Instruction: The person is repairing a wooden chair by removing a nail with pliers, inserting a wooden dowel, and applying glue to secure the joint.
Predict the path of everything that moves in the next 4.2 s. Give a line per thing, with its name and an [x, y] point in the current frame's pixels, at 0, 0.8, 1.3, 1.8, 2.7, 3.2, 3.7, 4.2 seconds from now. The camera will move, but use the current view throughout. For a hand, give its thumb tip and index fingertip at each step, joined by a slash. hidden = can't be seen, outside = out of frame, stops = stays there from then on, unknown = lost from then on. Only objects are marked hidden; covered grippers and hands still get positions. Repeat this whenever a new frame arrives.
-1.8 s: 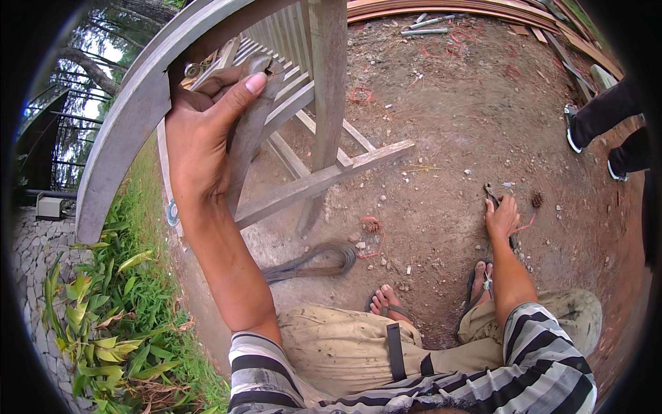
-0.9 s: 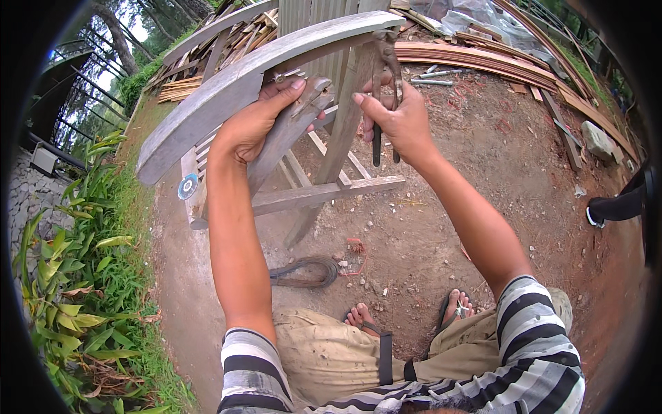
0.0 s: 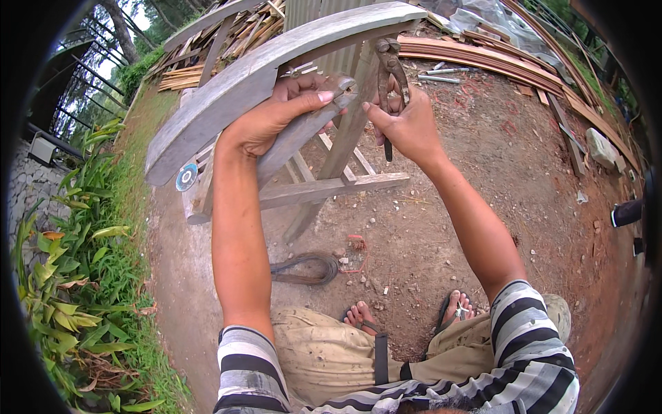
metal pincer pliers: [391, 88] [434, 74] [401, 94] [375, 135] [386, 110] [399, 107] [403, 107] [376, 114]
grey wooden chair armrest support strut: [297, 132] [302, 129] [306, 130] [304, 132] [312, 130] [308, 138] [306, 138] [304, 142]
small broken wood piece: [338, 85] [341, 86] [340, 90] [341, 90] [346, 93] [346, 94] [343, 97] [343, 102]
left hand: [335, 96]/[337, 88] [334, 86]/[341, 89] [335, 90]/[338, 88] [336, 96]/[345, 82] [334, 96]/[330, 85] [343, 109]/[335, 60] [336, 115]/[339, 83] [332, 113]/[333, 94]
right hand: [367, 106]/[378, 99] [407, 92]/[413, 80] [395, 117]/[407, 108] [361, 143]/[377, 133] [376, 118]/[386, 111] [374, 120]/[387, 112] [378, 116]/[387, 110] [367, 128]/[379, 115]

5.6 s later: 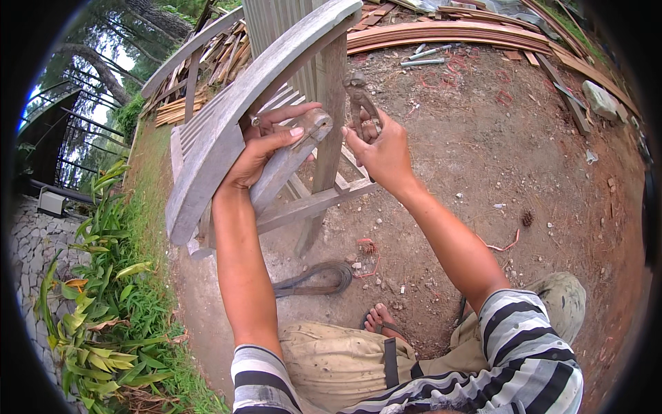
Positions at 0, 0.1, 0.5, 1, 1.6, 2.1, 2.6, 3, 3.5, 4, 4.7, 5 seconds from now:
metal pincer pliers: [363, 116] [361, 114] [437, 171] [434, 199] stops
small broken wood piece: [312, 121] [313, 120] [314, 118] [310, 122] [311, 119] [314, 116] [312, 115] [313, 115] [325, 89] [326, 118] [325, 116] [319, 112]
left hand: [302, 133]/[311, 106] [302, 133]/[312, 107] [304, 131]/[314, 103] [298, 128]/[313, 106] [296, 117]/[313, 118] [305, 131]/[314, 134] [305, 118]/[314, 130] [305, 120]/[312, 126] [285, 111]/[299, 113] [289, 120]/[290, 116] [277, 114]/[279, 110] [286, 114]/[294, 124]
right hand: [346, 130]/[354, 117] [345, 132]/[354, 119] [430, 167]/[439, 166] [361, 120]/[360, 99] [310, 118]/[322, 109] [312, 119]/[322, 109] [311, 113]/[321, 108] [313, 115]/[315, 104] [322, 88]/[328, 76] [329, 120]/[329, 105] [331, 114]/[329, 102] [321, 114]/[321, 98]

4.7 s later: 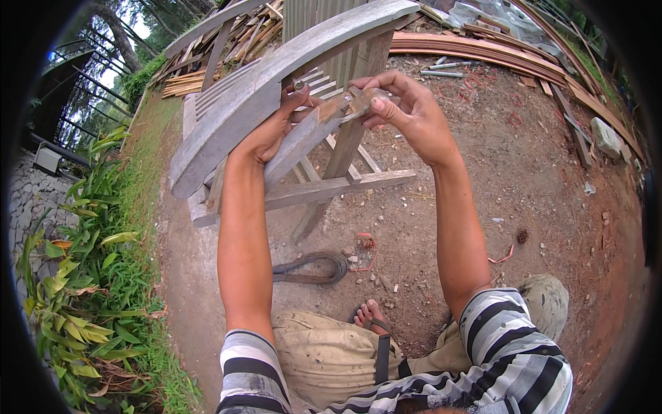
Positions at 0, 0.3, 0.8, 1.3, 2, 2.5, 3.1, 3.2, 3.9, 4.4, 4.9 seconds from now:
grey wooden chair armrest support strut: [299, 143] [295, 146] [293, 150] [273, 146] [267, 164] [258, 156] [254, 152] stops
small broken wood piece: [362, 100] [356, 96] [373, 78] [359, 73] [321, 89] [331, 64] [338, 40] [344, 27] [328, 38] [276, 66] [273, 67]
left hand: [309, 92]/[310, 89] [320, 93]/[322, 105] [339, 126]/[330, 112] [312, 119]/[293, 92] [312, 127]/[292, 96] [295, 113]/[282, 89] [285, 115]/[274, 89] [284, 116]/[270, 86] [276, 117]/[260, 76] [280, 118]/[266, 74] [282, 117]/[271, 80]
right hand: [370, 99]/[366, 89] [361, 97]/[359, 84] [384, 72]/[376, 68] [362, 81]/[352, 75] [330, 96]/[324, 64] [338, 66]/[342, 39] [353, 38]/[355, 17] [364, 25]/[360, 4] [339, 41]/[347, 17] [291, 62]/[286, 41] [287, 64]/[288, 44]

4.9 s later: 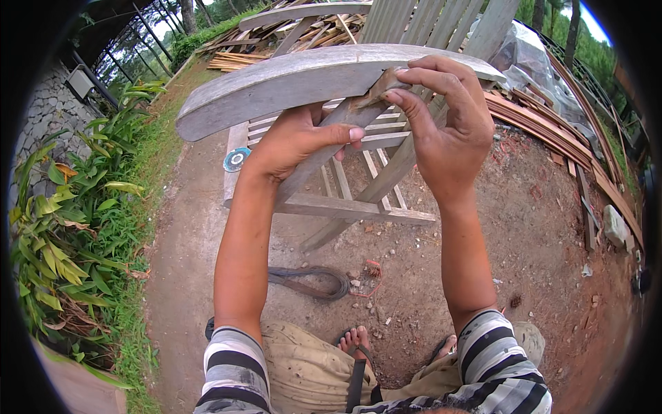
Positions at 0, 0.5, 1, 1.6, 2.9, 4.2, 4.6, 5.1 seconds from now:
grey wooden chair armrest support strut: [319, 153] [318, 153] [324, 143] [330, 131] [349, 133] stops
small broken wood piece: [382, 87] [377, 88] [377, 89] [373, 77] [365, 81] [347, 74] [336, 77] [356, 75]
left hand: [365, 133]/[357, 94] [361, 131]/[351, 92] [324, 96]/[349, 94] [318, 60]/[315, 54] [294, 69]/[300, 67] [368, 76]/[345, 39] [356, 82]/[332, 45] [374, 78]/[354, 32]
right hand: [393, 90]/[405, 74] [391, 90]/[405, 78] [396, 85]/[405, 82] [383, 79]/[397, 74] [370, 88]/[412, 81] [352, 95]/[372, 75] [349, 101]/[366, 77] [358, 100]/[366, 79]

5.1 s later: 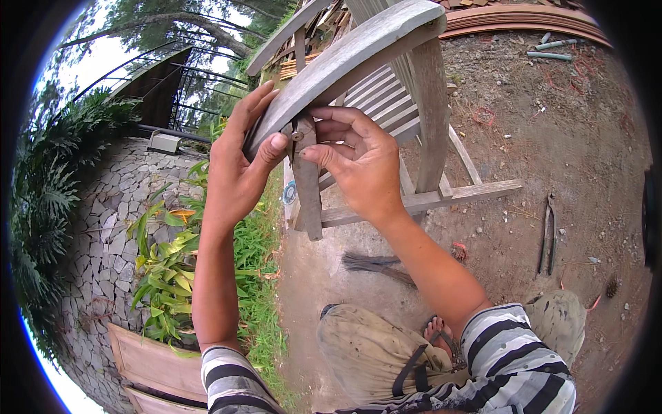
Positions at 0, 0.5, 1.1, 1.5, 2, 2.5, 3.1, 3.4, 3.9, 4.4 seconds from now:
grey wooden chair armrest support strut: [306, 181] [308, 172] [314, 170] [314, 171] [316, 172] [309, 166] [309, 168] [307, 172] [312, 162] [317, 158]
small broken wood piece: [287, 132] [300, 131] [316, 121] [314, 123] [315, 128] [302, 128] [306, 130] [304, 131] [308, 130] [310, 129]
left hand: [293, 133]/[272, 87] [321, 163]/[289, 156] [340, 146]/[301, 144] [335, 150]/[301, 144] [344, 151]/[295, 151] [306, 157]/[265, 157] [291, 164]/[272, 162] [288, 174]/[273, 170] [333, 151]/[273, 117] [335, 139]/[276, 116]
right hand: [303, 149]/[313, 115] [317, 143]/[328, 140] [333, 125]/[329, 99] [321, 131]/[318, 105] [330, 131]/[325, 104] [321, 133]/[312, 107] [325, 130]/[318, 106] [326, 130]/[320, 104] [334, 127]/[334, 104] [488, 198]/[482, 105]

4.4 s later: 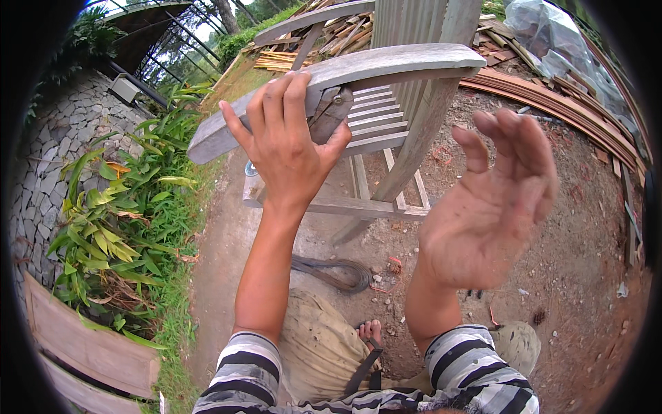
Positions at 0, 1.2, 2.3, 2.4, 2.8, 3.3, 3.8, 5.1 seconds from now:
grey wooden chair armrest support strut: [323, 129] [310, 157] [318, 143] [318, 144] [336, 179] [336, 153] [321, 142] [316, 137]
small broken wood piece: [326, 101] [323, 101] [342, 98] [342, 98] [364, 135] [341, 119] [331, 103] [326, 93]
left hand: [343, 120]/[308, 75] [344, 119]/[321, 67] [331, 152]/[300, 125] [334, 152]/[302, 124] [370, 172]/[354, 145] [350, 155]/[331, 133] [325, 128]/[310, 121] [314, 119]/[308, 113]
right hand: [521, 170]/[531, 120] [347, 106]/[341, 114] outside outside/[314, 412] [409, 235]/[369, 213] [377, 139]/[381, 125] [337, 127]/[352, 107] [334, 116]/[360, 79]

